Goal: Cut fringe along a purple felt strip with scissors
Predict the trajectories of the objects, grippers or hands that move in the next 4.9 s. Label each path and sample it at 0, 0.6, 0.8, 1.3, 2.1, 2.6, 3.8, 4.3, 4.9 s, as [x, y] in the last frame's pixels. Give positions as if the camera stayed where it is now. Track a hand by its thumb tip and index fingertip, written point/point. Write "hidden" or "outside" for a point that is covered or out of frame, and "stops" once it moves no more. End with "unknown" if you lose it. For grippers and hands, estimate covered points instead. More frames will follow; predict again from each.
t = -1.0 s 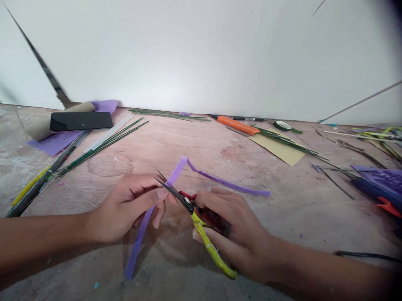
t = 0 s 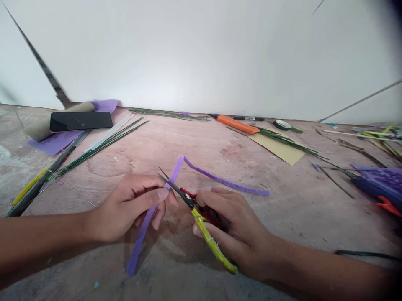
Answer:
left hand: [170, 188]/[172, 207] [168, 190]/[163, 215] [168, 189]/[169, 208] [170, 191]/[171, 210] [167, 189]/[169, 207] [169, 193]/[170, 211] [171, 193]/[171, 212] [172, 191]/[171, 213] [168, 185]/[171, 206]

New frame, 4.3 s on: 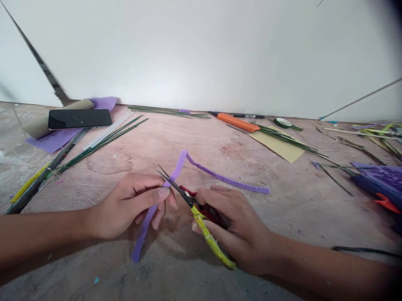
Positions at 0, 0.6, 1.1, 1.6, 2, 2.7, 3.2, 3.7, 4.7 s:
left hand: [171, 188]/[171, 210] [167, 182]/[170, 203] [169, 184]/[162, 213] [169, 187]/[162, 218] [169, 189]/[172, 212] [170, 190]/[168, 215] [167, 184]/[168, 209] [169, 191]/[172, 213] [166, 182]/[160, 209]
right hand: [190, 217]/[208, 224] [190, 218]/[209, 224] [191, 219]/[208, 224] [192, 222]/[206, 226] [192, 222]/[207, 226] [194, 224]/[211, 229] [190, 222]/[209, 224] [193, 225]/[208, 227] [191, 221]/[209, 225]

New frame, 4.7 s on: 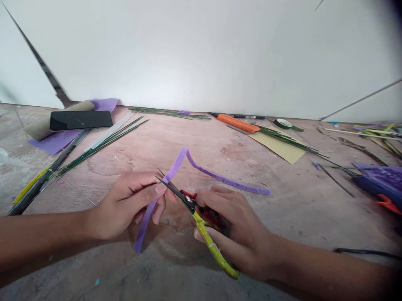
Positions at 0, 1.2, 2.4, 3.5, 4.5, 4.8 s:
left hand: [166, 184]/[161, 211] [171, 192]/[172, 211] [169, 193]/[170, 213] [168, 190]/[169, 214] [169, 188]/[171, 207] [170, 189]/[171, 208]

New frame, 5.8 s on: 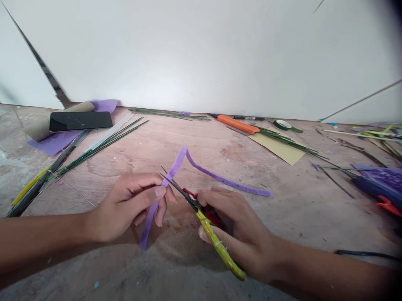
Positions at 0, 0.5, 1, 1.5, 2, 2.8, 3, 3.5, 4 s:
left hand: [167, 186]/[174, 204] [167, 193]/[172, 210] [170, 193]/[170, 213] [171, 194]/[169, 216] [169, 187]/[170, 209] [170, 190]/[167, 214] [169, 190]/[171, 212] [171, 194]/[172, 214] [168, 192]/[170, 214]
right hand: [193, 223]/[212, 225] [193, 227]/[207, 228] [192, 228]/[210, 231] [193, 230]/[211, 232] [191, 224]/[212, 228] [191, 225]/[207, 228] [192, 225]/[207, 232] [193, 226]/[207, 232] [191, 226]/[209, 229]

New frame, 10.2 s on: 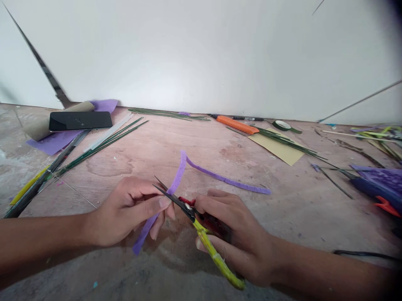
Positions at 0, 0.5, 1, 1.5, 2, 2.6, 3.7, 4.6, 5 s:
left hand: [171, 196]/[174, 217] [168, 193]/[172, 211] [168, 194]/[173, 210] [170, 196]/[172, 216] [169, 193]/[169, 214] [169, 191]/[162, 217] [169, 194]/[171, 211] stops
right hand: [193, 233]/[209, 232] [191, 225]/[212, 230] [192, 230]/[209, 231] [193, 232]/[210, 233] [191, 227]/[211, 231] [190, 228]/[209, 230] [191, 226]/[209, 231] [191, 229]/[207, 232] [191, 225]/[208, 230]

